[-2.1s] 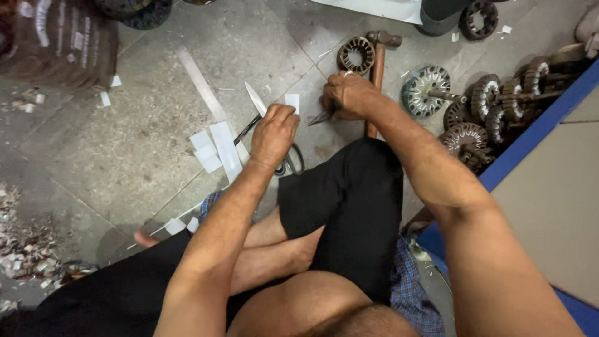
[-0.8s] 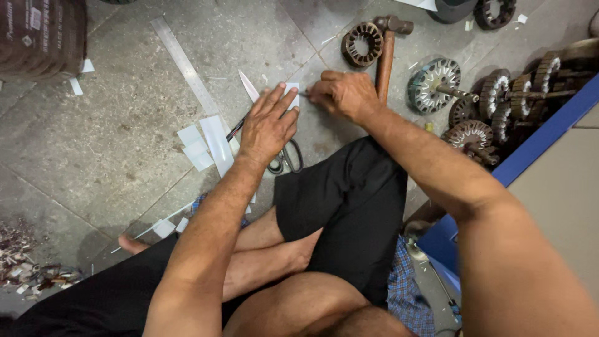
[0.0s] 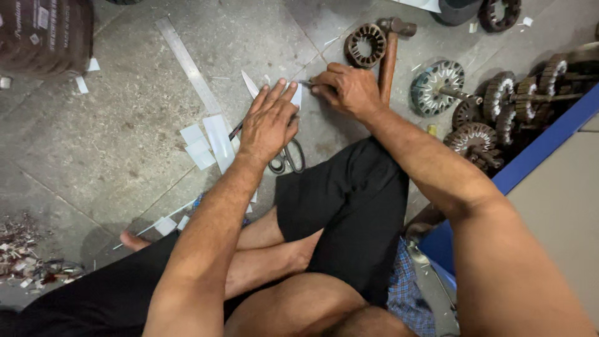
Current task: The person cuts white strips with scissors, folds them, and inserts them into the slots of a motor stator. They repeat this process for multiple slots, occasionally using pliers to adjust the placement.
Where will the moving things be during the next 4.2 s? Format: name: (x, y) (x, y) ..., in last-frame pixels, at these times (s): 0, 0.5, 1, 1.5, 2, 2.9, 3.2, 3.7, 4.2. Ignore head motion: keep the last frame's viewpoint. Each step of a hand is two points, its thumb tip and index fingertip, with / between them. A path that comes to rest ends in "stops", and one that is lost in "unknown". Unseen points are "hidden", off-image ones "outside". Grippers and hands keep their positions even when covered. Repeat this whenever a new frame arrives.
teal-handled pliers: (316, 85) (313, 112) (315, 84) (314, 122) (341, 97) stops
large black-handled scissors: (273, 128) (273, 128) (273, 128) (273, 128) (282, 135) (304, 218) (304, 268) (300, 274) (299, 282)
white insulation paper piece: (296, 95) (296, 95) (298, 95) (298, 95) (297, 108) (238, 223) (272, 253) (275, 262) (274, 262)
left hand: (296, 121)/(295, 110) (293, 114)/(293, 101) (293, 116)/(294, 107) (293, 104)/(296, 98) (293, 103)/(297, 89) (232, 237)/(222, 213) (266, 263)/(257, 240) (269, 272)/(262, 251) (271, 271)/(263, 251)
right hand: (314, 89)/(318, 82) (316, 117)/(316, 110) (316, 89)/(317, 81) (316, 127)/(313, 120) (301, 146)/(307, 140) (307, 264)/(286, 211) (325, 336)/(302, 238) outside/(299, 245) outside/(297, 253)

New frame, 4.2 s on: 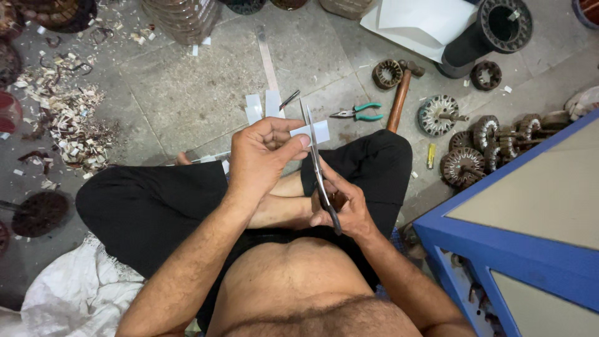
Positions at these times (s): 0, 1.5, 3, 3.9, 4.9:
large black-handled scissors: (316, 168) (311, 144) (312, 94) stops
small rusty stator ring: (387, 74) (387, 74) (387, 74) (387, 74) (377, 63)
white insulation paper piece: (308, 134) (279, 141) (250, 107) (280, 84) (379, 41)
left hand: (305, 138)/(302, 125) (278, 135)/(277, 131) (244, 103)/(241, 102) (246, 87)/(243, 86) (373, 74)/(375, 62)
right hand: (309, 222)/(316, 158) (301, 169)/(311, 131) (262, 110)/(258, 109) (283, 88)/(286, 80) (381, 47)/(385, 42)

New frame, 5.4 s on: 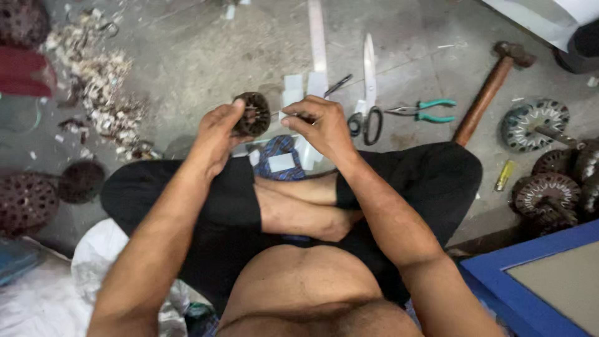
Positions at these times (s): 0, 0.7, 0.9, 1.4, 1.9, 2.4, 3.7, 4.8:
large black-handled scissors: (369, 96) (369, 96) (369, 96) (369, 96) (369, 96) (369, 96) (362, 88) (346, 95)
small rusty stator ring: (251, 114) (254, 115) (255, 115) (254, 113) (252, 115) (250, 116) (252, 103) (243, 99)
white insulation paper piece: (282, 116) (254, 117) (256, 120) (259, 121) (257, 119) (255, 120) hidden hidden
small white paper offcut: (360, 107) (360, 107) (360, 107) (360, 107) (360, 107) (360, 107) (360, 107) (347, 101)
left hand: (239, 101)/(248, 112) (245, 101)/(241, 117) (248, 100)/(239, 114) (248, 100)/(240, 111) (247, 100)/(240, 112) (243, 99)/(239, 116) (264, 107)/(242, 105) (232, 86)/(242, 96)
right hand: (284, 123)/(287, 111) (259, 121)/(261, 117) (259, 124)/(260, 119) (258, 134)/(259, 116) (262, 126)/(264, 116) (261, 122)/(262, 120) (363, 113)/(364, 105) (337, 105)/(340, 97)

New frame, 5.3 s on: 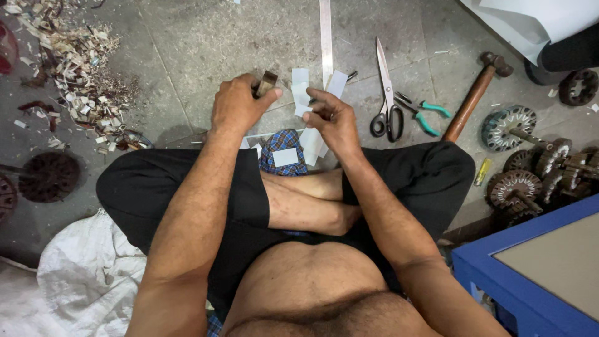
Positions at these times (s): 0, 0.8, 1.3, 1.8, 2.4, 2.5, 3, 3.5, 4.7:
small white paper offcut: (305, 110) (296, 108) (292, 110) (278, 95) (274, 96) stops
left hand: (279, 93)/(258, 85) (292, 106)/(288, 103) (289, 106)/(283, 105) (263, 93)/(249, 82) (263, 91)/(250, 80) (263, 90)/(251, 80) (260, 90)/(249, 79) (259, 91)/(249, 80) (262, 90)/(247, 73)
right hand: (305, 116)/(308, 92) (298, 115)/(299, 100) (293, 116)/(293, 100) (282, 97)/(283, 88) (276, 99)/(276, 92) (275, 100)/(275, 91) (275, 103)/(271, 97) (270, 104)/(275, 86) (274, 108)/(272, 97)

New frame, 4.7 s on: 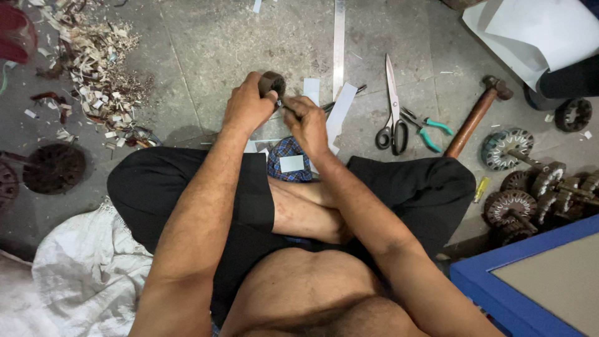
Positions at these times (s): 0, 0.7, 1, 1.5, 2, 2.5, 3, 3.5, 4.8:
small rusty stator ring: (271, 89) (279, 97) (277, 93) (275, 89) (286, 98) stops
white insulation paper rectangle: (313, 99) (313, 99) (313, 99) (308, 101) (328, 126) (353, 230) (366, 251) (382, 261) (411, 284)
left hand: (274, 94)/(259, 77) (294, 115)/(270, 87) (286, 109)/(275, 84) (286, 91)/(269, 76) (323, 151)/(326, 118) (344, 224)/(345, 217) (356, 244)/(359, 236) (377, 256)/(380, 246) (413, 267)/(408, 264)
right hand: (284, 112)/(283, 101) (291, 116)/(290, 103) (324, 116)/(325, 102) (312, 110)/(305, 83) (348, 125)/(350, 115) (364, 228)/(364, 218) (373, 245)/(371, 234) (383, 246)/(384, 237) (418, 256)/(422, 247)

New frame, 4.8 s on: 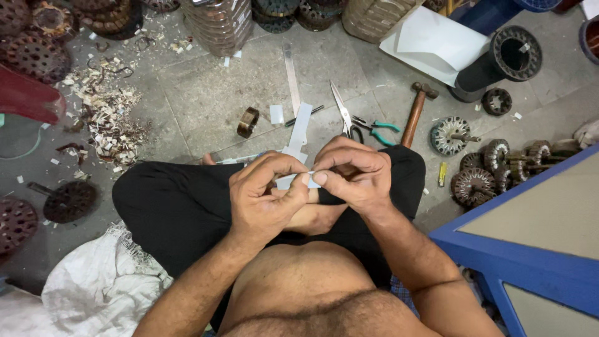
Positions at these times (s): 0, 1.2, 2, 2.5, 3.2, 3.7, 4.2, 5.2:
white insulation paper rectangle: (301, 181) (321, 173) (329, 172) (336, 174) (344, 176) (345, 171) (348, 174) (330, 172)
left hand: (307, 174)/(299, 169) (314, 179)/(318, 167) (315, 180)/(317, 166) (319, 179)/(320, 167) (323, 181)/(324, 173) (322, 180)/(324, 167) (325, 180)/(324, 175) (320, 180)/(320, 171)
right hand: (318, 175)/(318, 168) (323, 174)/(327, 165) (329, 177)/(331, 165) (325, 177)/(330, 167) (329, 179)/(332, 168) (338, 175)/(341, 165) (332, 179)/(333, 168) (332, 177)/(333, 164)

